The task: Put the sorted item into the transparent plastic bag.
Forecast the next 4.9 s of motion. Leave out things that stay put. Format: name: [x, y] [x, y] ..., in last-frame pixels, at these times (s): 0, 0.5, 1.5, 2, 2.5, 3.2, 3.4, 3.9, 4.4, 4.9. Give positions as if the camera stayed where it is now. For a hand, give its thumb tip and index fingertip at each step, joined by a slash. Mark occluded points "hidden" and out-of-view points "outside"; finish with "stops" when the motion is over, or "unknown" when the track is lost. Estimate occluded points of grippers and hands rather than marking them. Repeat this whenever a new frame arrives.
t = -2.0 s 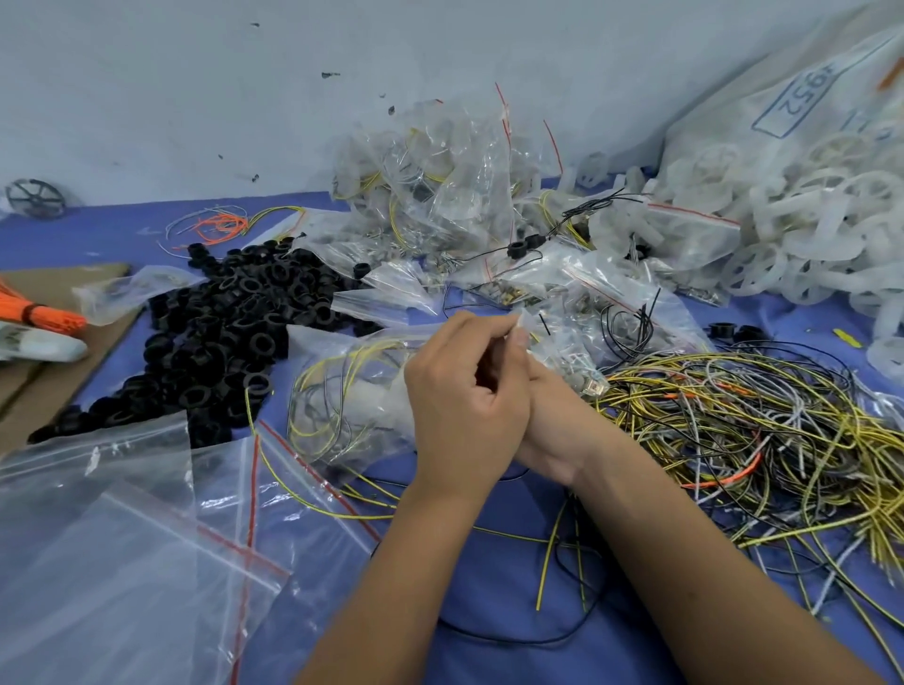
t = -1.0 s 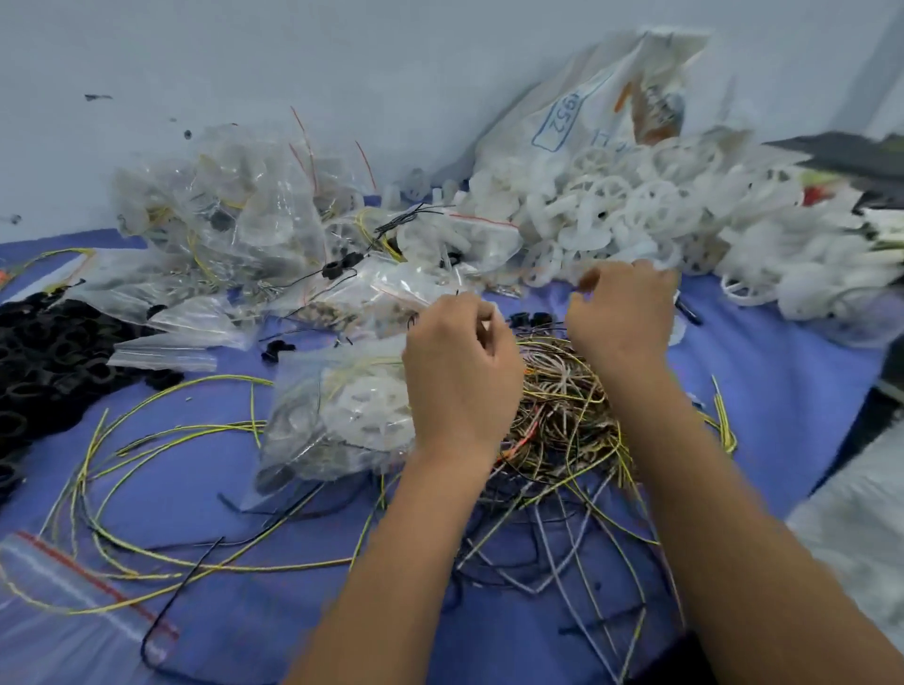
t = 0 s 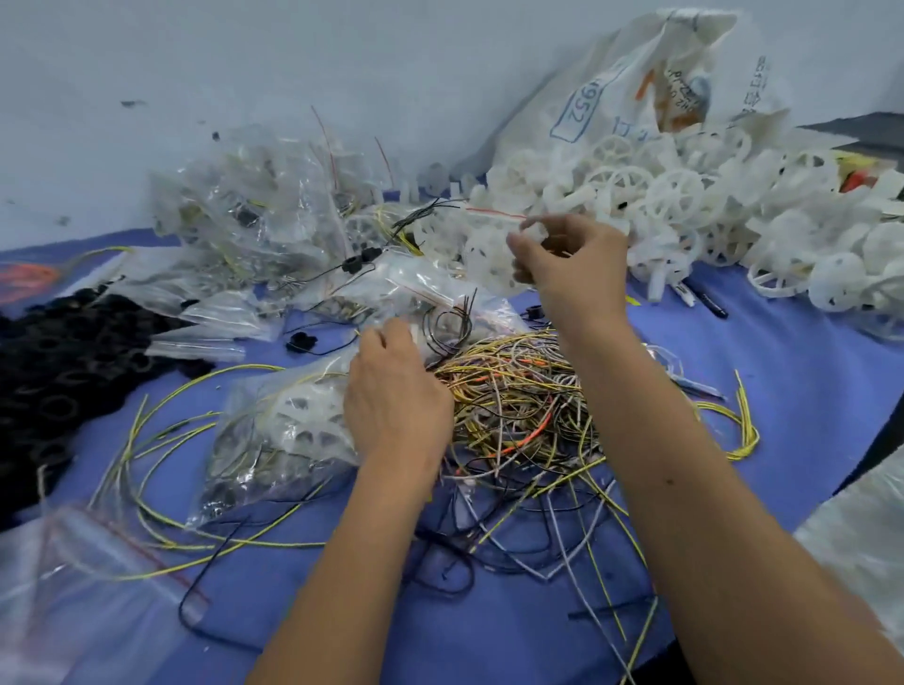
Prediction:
clear zip bag with white wheels and yellow wires: [282, 431] [129, 458] [154, 448] [237, 453] [217, 421] [244, 437] [247, 427] [304, 468] [302, 508] [285, 517]
white plastic wheel: [534, 247] [276, 342] hidden hidden [258, 402] [292, 394] [294, 386] [301, 399] [295, 448] [263, 462]
left hand: [412, 367]/[401, 335] [229, 339]/[224, 346] [353, 320]/[336, 344] [279, 352]/[256, 400] [148, 331]/[171, 361] [293, 355]/[268, 375] [270, 323]/[250, 362] [243, 323]/[238, 354] [218, 374]/[249, 401] [146, 377]/[135, 399]
right hand: [514, 237]/[521, 235] [315, 339]/[298, 336] unknown

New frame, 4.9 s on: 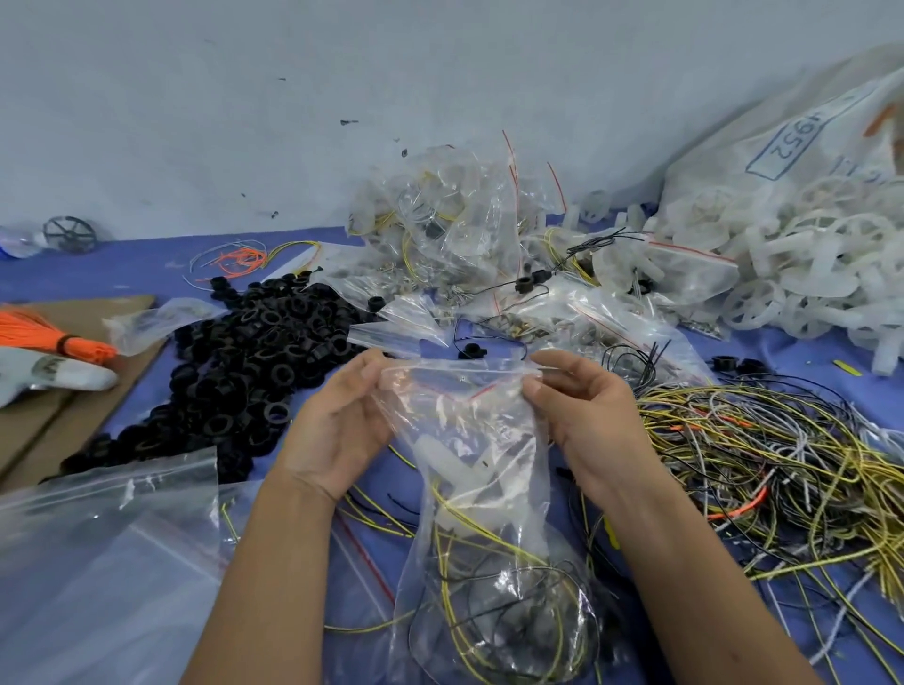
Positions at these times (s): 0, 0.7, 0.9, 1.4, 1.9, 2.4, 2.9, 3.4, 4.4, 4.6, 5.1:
white plastic wheel: [466, 463] [480, 462] [479, 465] [475, 469] [465, 470] [463, 465] [463, 464] [467, 452] [466, 444] stops
left hand: [389, 364]/[380, 383] [427, 369]/[416, 391] [416, 361]/[423, 401] [397, 340]/[403, 407] [402, 344]/[413, 382] [409, 360]/[385, 401] [402, 374]/[383, 374] [506, 381]/[501, 367] [502, 388]/[498, 383] [490, 389]/[490, 387] [490, 389]/[491, 386]
right hand: [521, 391]/[529, 360] [509, 387]/[511, 387] [497, 394]/[502, 407] [495, 396]/[503, 431] [527, 366]/[542, 424] [533, 368]/[529, 383] [543, 368]/[553, 354] [519, 381]/[522, 354] [508, 375]/[506, 381] [513, 374]/[513, 384] [501, 380]/[496, 384]

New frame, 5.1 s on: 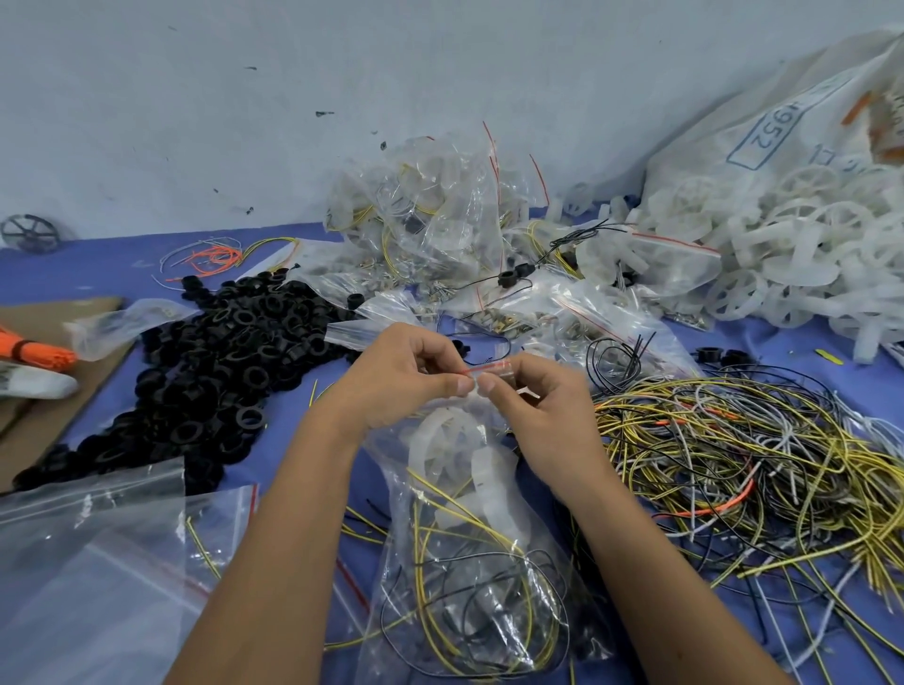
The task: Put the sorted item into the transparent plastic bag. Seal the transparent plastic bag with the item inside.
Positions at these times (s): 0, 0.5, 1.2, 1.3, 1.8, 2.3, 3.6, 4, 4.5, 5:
clear zip bag with white wheels and yellow wires: [466, 534] [470, 533] [470, 531] [469, 532] [465, 530] [467, 525] [468, 508] [431, 464] [483, 386] [446, 208]
white plastic wheel: [448, 445] [449, 444] [450, 443] [449, 444] [449, 443] [452, 444] [461, 441] [418, 418] hidden hidden
left hand: [472, 387]/[472, 384] [464, 391]/[460, 385] [458, 399]/[451, 396] [452, 401]/[445, 397] [465, 397]/[461, 395] [448, 393]/[442, 394] [401, 370]/[397, 372] [383, 321]/[388, 326] [453, 342]/[436, 349] [420, 185]/[420, 205]
right hand: [483, 377]/[478, 381] [481, 382]/[477, 383] [481, 381]/[477, 383] [481, 381]/[478, 384] [472, 387]/[468, 388] [482, 382]/[480, 383] [500, 364]/[503, 371] [459, 408]/[449, 368] [477, 362]/[511, 336] [458, 203]/[465, 202]

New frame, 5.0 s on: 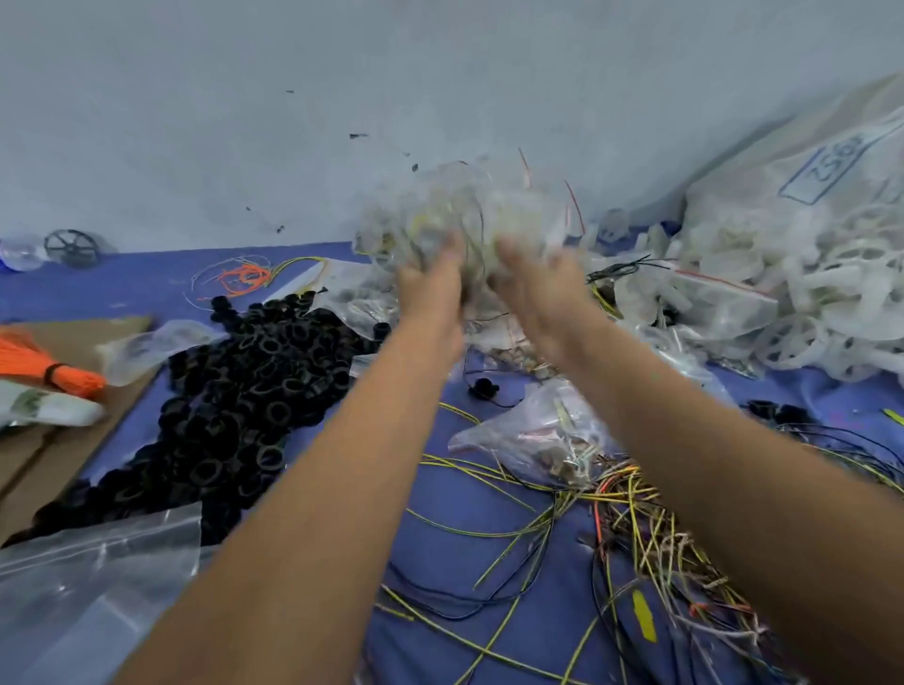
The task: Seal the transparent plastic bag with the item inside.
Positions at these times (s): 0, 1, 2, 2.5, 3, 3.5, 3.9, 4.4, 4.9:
clear zip bag with white wheels and yellow wires: [480, 243] [422, 330] stops
clear zip bag with red strip: hidden outside [445, 529] [436, 525] [420, 532] [423, 532] [418, 527] [400, 516] [442, 488]
left hand: [456, 225]/[455, 243] [246, 354]/[287, 374] [363, 427]/[358, 453] [467, 433]/[459, 484] [463, 424]/[453, 474] [489, 453]/[485, 459] [482, 465]/[479, 453] [475, 448]/[466, 440] [436, 459]/[406, 448]
right hand: [496, 245]/[502, 241] [269, 581]/[296, 530] [516, 448]/[519, 449] [517, 442]/[526, 449] [503, 451]/[483, 450] [503, 479]/[476, 443] [503, 483]/[482, 424] [489, 484]/[500, 423] [529, 460]/[548, 427]

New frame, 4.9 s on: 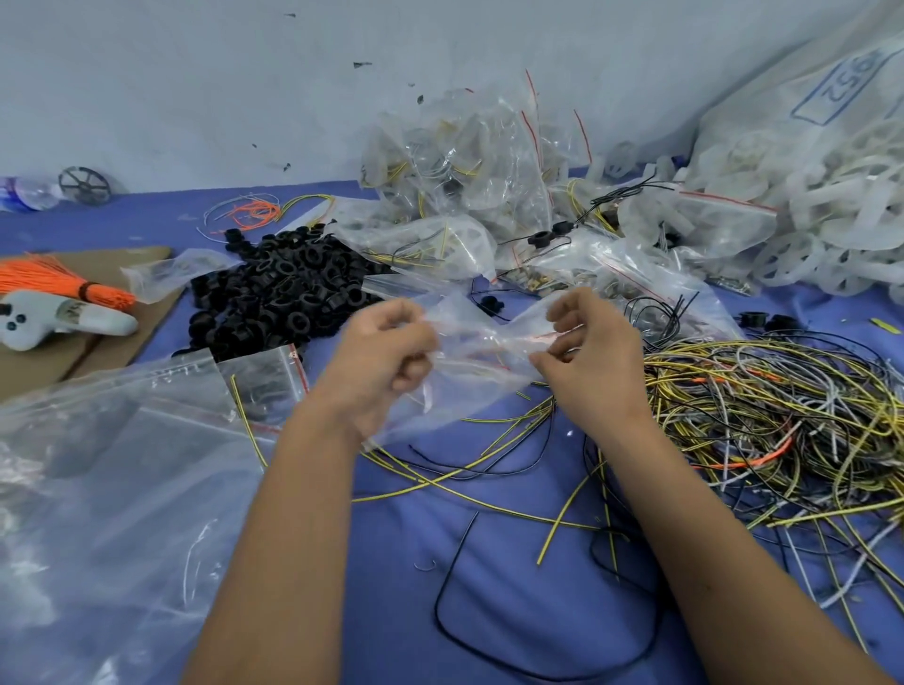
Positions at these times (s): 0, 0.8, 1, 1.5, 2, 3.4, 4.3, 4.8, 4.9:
clear zip bag with red strip: [452, 360] [422, 379] [411, 378] [410, 375] [409, 370] [433, 385] [397, 385] [411, 381] [414, 381]
small black plastic ring: [489, 305] [490, 297] [490, 294] [545, 282] hidden [442, 396] hidden hidden hidden
small zip bag of metal parts: [552, 319] [552, 319] [552, 319] [552, 319] [552, 319] [538, 328] [620, 270] [578, 285] [579, 287]
left hand: [445, 347]/[418, 333] [379, 334]/[393, 351] [414, 303]/[412, 335] [465, 329]/[456, 340] [497, 320]/[485, 349] [560, 401]/[546, 402] [460, 347]/[468, 365] [506, 342]/[469, 345] [506, 338]/[488, 349]
right hand: [531, 356]/[549, 322] [520, 295]/[504, 288] [497, 309]/[484, 302] [544, 293]/[550, 285] [499, 364]/[496, 364] [566, 343]/[550, 311] [616, 291]/[615, 289] [555, 312]/[543, 297] [549, 315]/[534, 301]

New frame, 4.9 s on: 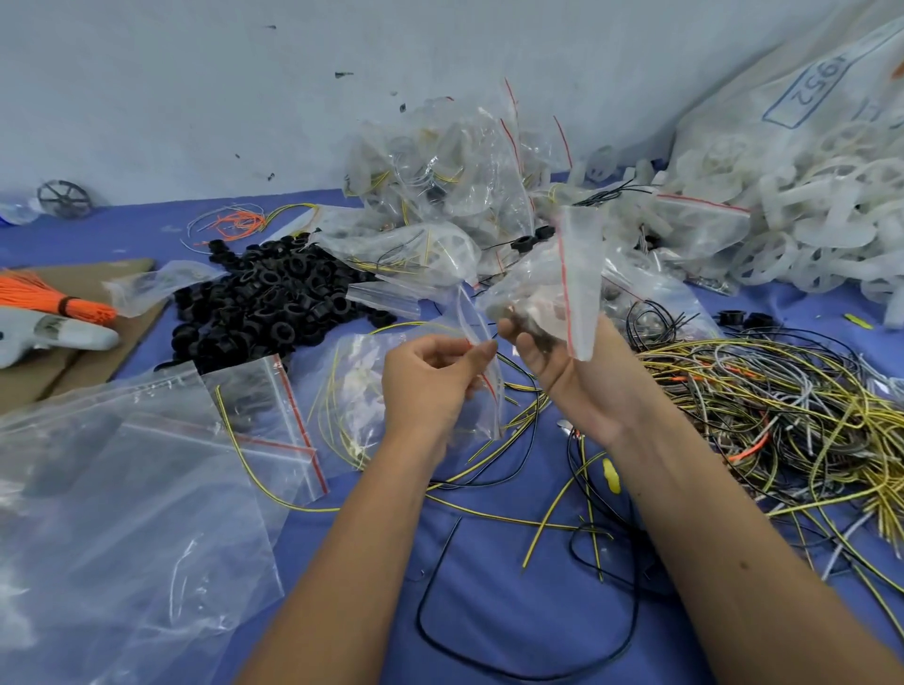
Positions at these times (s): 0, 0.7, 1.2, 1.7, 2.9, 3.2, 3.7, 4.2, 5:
clear zip bag with red strip: [398, 388] [387, 387] [391, 386] [387, 381] [419, 365] [425, 360] [421, 370] [418, 371] [410, 368]
small zip bag of metal parts: [554, 292] [491, 345] [500, 324] [491, 374] [394, 375] [409, 359] [417, 349] [422, 346] [409, 361]
coil of thin black wire: [600, 198] [600, 198] [600, 198] [600, 198] [600, 198] [600, 198] [600, 199] [592, 206] [623, 250]
left hand: [488, 343]/[472, 354] [451, 312]/[458, 324] [463, 315]/[469, 331] [494, 319]/[498, 334] [525, 320]/[526, 340] [564, 288]/[555, 320] [577, 246]/[575, 272] [582, 256]/[584, 280] [522, 327]/[512, 345]
right hand: [528, 319]/[513, 306] [500, 364]/[499, 378] [506, 326]/[473, 325] [482, 361]/[459, 365] [511, 352]/[501, 368] [574, 229]/[564, 240] [595, 239]/[609, 230] [608, 182]/[614, 203] [608, 251]/[608, 246]

